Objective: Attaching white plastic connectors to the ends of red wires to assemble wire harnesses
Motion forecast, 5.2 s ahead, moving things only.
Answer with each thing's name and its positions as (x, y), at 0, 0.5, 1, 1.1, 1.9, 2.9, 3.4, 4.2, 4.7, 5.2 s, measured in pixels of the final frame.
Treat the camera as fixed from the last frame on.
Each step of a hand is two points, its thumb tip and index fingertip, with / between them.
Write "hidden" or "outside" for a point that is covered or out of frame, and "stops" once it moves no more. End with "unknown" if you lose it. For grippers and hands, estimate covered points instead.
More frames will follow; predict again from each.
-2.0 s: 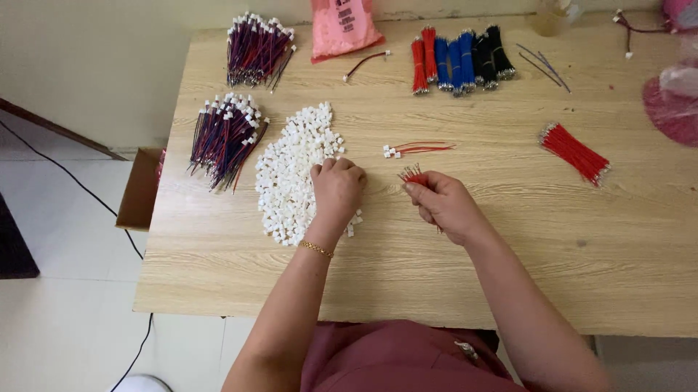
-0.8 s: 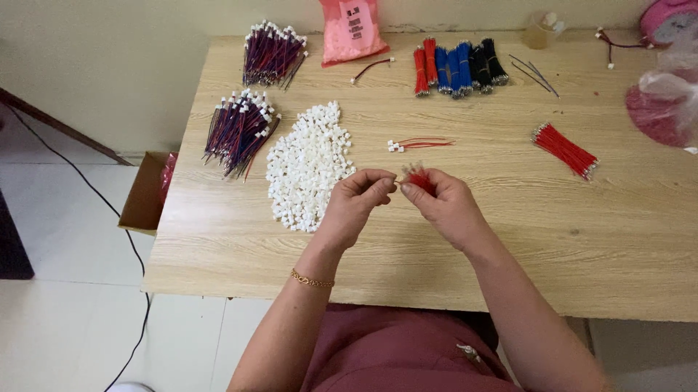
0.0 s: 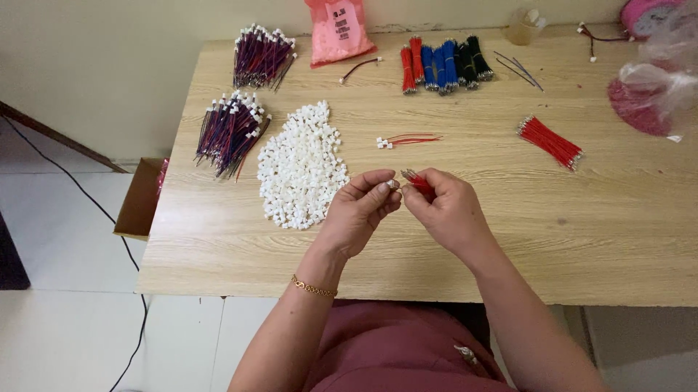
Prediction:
bunch of red wires: (421, 185) (412, 186) (472, 156) (474, 155) (406, 161) (396, 166) (398, 167) (402, 168) (410, 175) (406, 174)
white plastic connector: (392, 184) (395, 185) (389, 171) (389, 169) (385, 149) stops
single red wire: hidden hidden (413, 175) (407, 173) (412, 159) stops
left hand: (386, 188)/(390, 175) (391, 186)/(394, 176) (388, 170)/(388, 161) (387, 168)/(389, 159) (358, 179)/(356, 179) (373, 169)/(374, 165) (373, 172)/(376, 173) stops
right hand: (403, 188)/(407, 189) (400, 187)/(404, 188) (459, 151)/(452, 156) (464, 156)/(457, 161) (396, 164)/(399, 170) (382, 169)/(382, 170) (386, 170)/(388, 178) (391, 170)/(391, 183) (392, 183)/(394, 179) (393, 178)/(392, 179)

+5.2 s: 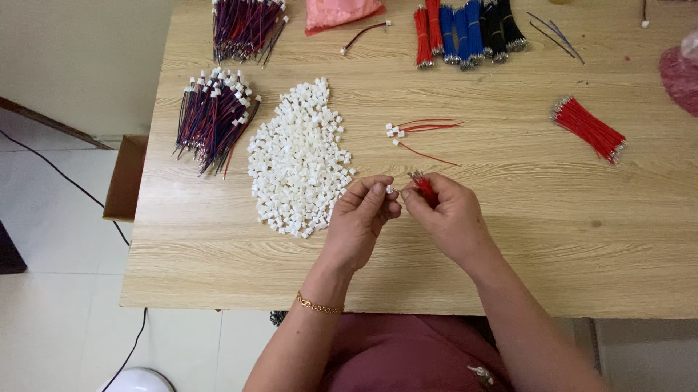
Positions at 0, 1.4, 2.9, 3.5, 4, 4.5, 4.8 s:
bunch of red wires: (424, 187) (417, 147) (441, 184) (436, 187) (427, 191) (443, 166) (479, 151)
white plastic connector: (390, 189) (397, 149) stops
white plastic connector: hidden hidden (400, 190) (399, 189) (403, 192) (401, 170) (393, 159)
left hand: (381, 185)/(390, 180) (355, 174)/(353, 163) (397, 196)/(405, 181) (394, 192)/(400, 182) (398, 191)/(404, 183) (402, 176)/(406, 170) (366, 157)/(365, 144)
right hand: (408, 192)/(408, 193) (418, 151)/(416, 149) (419, 191)/(421, 187) (416, 194)/(420, 194) (411, 194)/(419, 194) (434, 169)/(432, 172) (466, 148)/(463, 157)

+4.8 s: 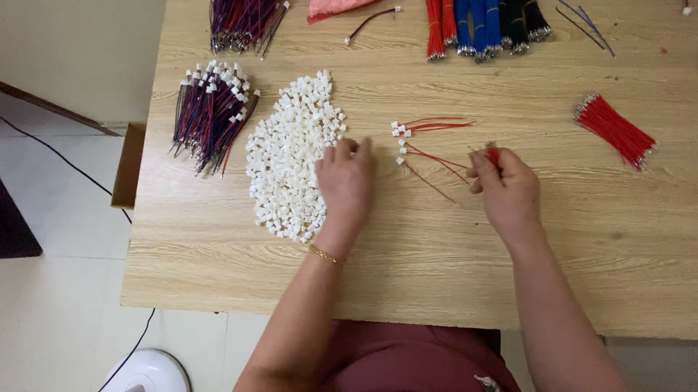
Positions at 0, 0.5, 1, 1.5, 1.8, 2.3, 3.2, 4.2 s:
bunch of red wires: (492, 158) (441, 178) (434, 198) (421, 151) (419, 196) (426, 195) (420, 194) (425, 160)
white plastic connector: (399, 160) (399, 160) (399, 160) (405, 142) (403, 146) (403, 146) (403, 146) hidden
white plastic connector: hidden hidden hidden hidden hidden (390, 185) (395, 185) (396, 169)
left hand: (369, 159)/(368, 145) (361, 159)/(357, 158) (340, 170)/(344, 164) (367, 206)/(364, 196) (359, 202)/(359, 199) (380, 185)/(389, 176) (384, 182)/(391, 176) (346, 157)/(342, 154)
right hand: (478, 155)/(474, 163) (425, 182)/(426, 184) (422, 202)/(419, 195) (412, 159)/(413, 159) (406, 207)/(405, 202) (402, 197)/(408, 201) (413, 198)/(413, 194) (420, 165)/(425, 168)

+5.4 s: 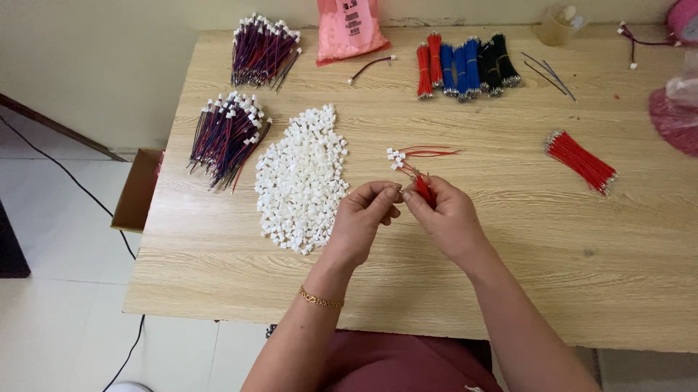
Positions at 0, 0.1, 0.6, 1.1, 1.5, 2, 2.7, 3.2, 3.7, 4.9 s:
bunch of red wires: (424, 188) (427, 188) (418, 194) (417, 198) (415, 198) (409, 199) (407, 194) (420, 173) (432, 174) (451, 194)
white plastic connector: (398, 189) (394, 192) (385, 184) (390, 186) (394, 186) (398, 187) (392, 177) (410, 179) (410, 179) hidden
left hand: (393, 191)/(398, 187) (388, 187)/(395, 183) (377, 179)/(387, 180) (381, 182)/(389, 183) (383, 186)/(390, 183) (391, 185)/(397, 183) (387, 184)/(393, 185) (346, 184)/(346, 180) (374, 226)/(371, 214) (400, 181)/(402, 175)
right hand: (406, 194)/(408, 190) (410, 192)/(410, 190) (401, 196)/(407, 197) (403, 195)/(411, 197) (406, 195)/(411, 198) (403, 201)/(405, 196) (396, 193)/(402, 194) (422, 182)/(420, 175) (426, 177)/(425, 174) (443, 191)/(440, 185)

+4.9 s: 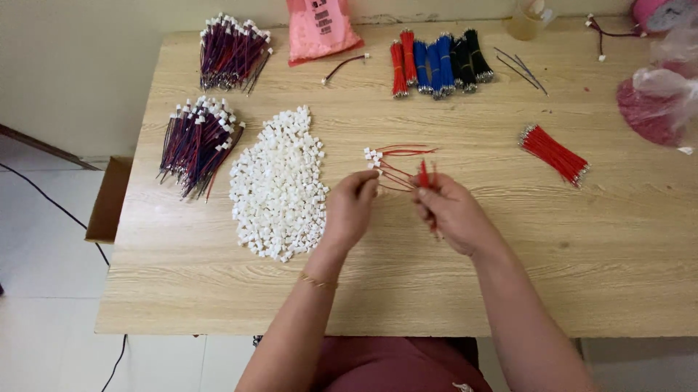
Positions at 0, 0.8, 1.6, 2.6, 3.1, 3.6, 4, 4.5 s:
bunch of red wires: (428, 194) (391, 199) (402, 200) (393, 202) (443, 164) (393, 190) stops
left hand: (377, 182)/(379, 175) (381, 201)/(382, 196) (364, 204)/(368, 181) (373, 206)/(378, 197) (356, 187)/(355, 166) (321, 188)/(319, 189) (369, 198)/(372, 188) (369, 196)/(372, 192)
right hand: (420, 191)/(416, 185) (389, 203)/(385, 208) (384, 207)/(383, 207) (385, 212)/(389, 209) (430, 164)/(435, 168) (387, 197)/(388, 196) (385, 198)/(386, 202) (386, 194)/(386, 203)

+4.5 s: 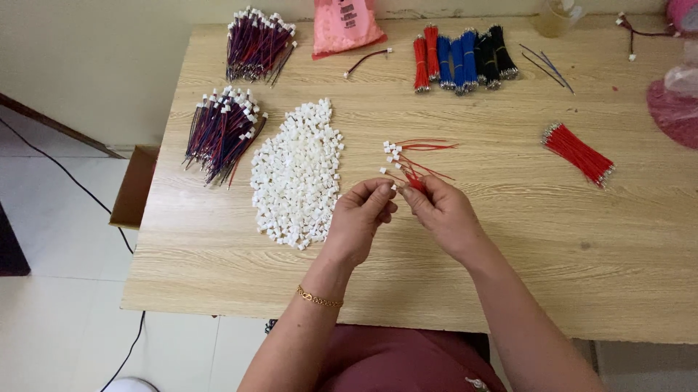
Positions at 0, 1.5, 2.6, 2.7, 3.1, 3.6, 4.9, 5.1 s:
bunch of red wires: (417, 185) (416, 196) (428, 165) (427, 164) (415, 185) (426, 185) (421, 188) (418, 187)
left hand: (388, 187)/(391, 184) (391, 197)/(394, 184) (337, 186)/(336, 188) (338, 186)/(337, 187) (393, 188)/(395, 175) (394, 183)/(395, 181) (387, 185)/(393, 177) (390, 187)/(393, 178)
right hand: (405, 186)/(405, 195) (409, 205)/(412, 203) (425, 165)/(419, 165) (421, 169)/(419, 171) (405, 189)/(405, 193) (405, 183)/(405, 181) (406, 191)/(412, 189) (408, 191)/(414, 189)

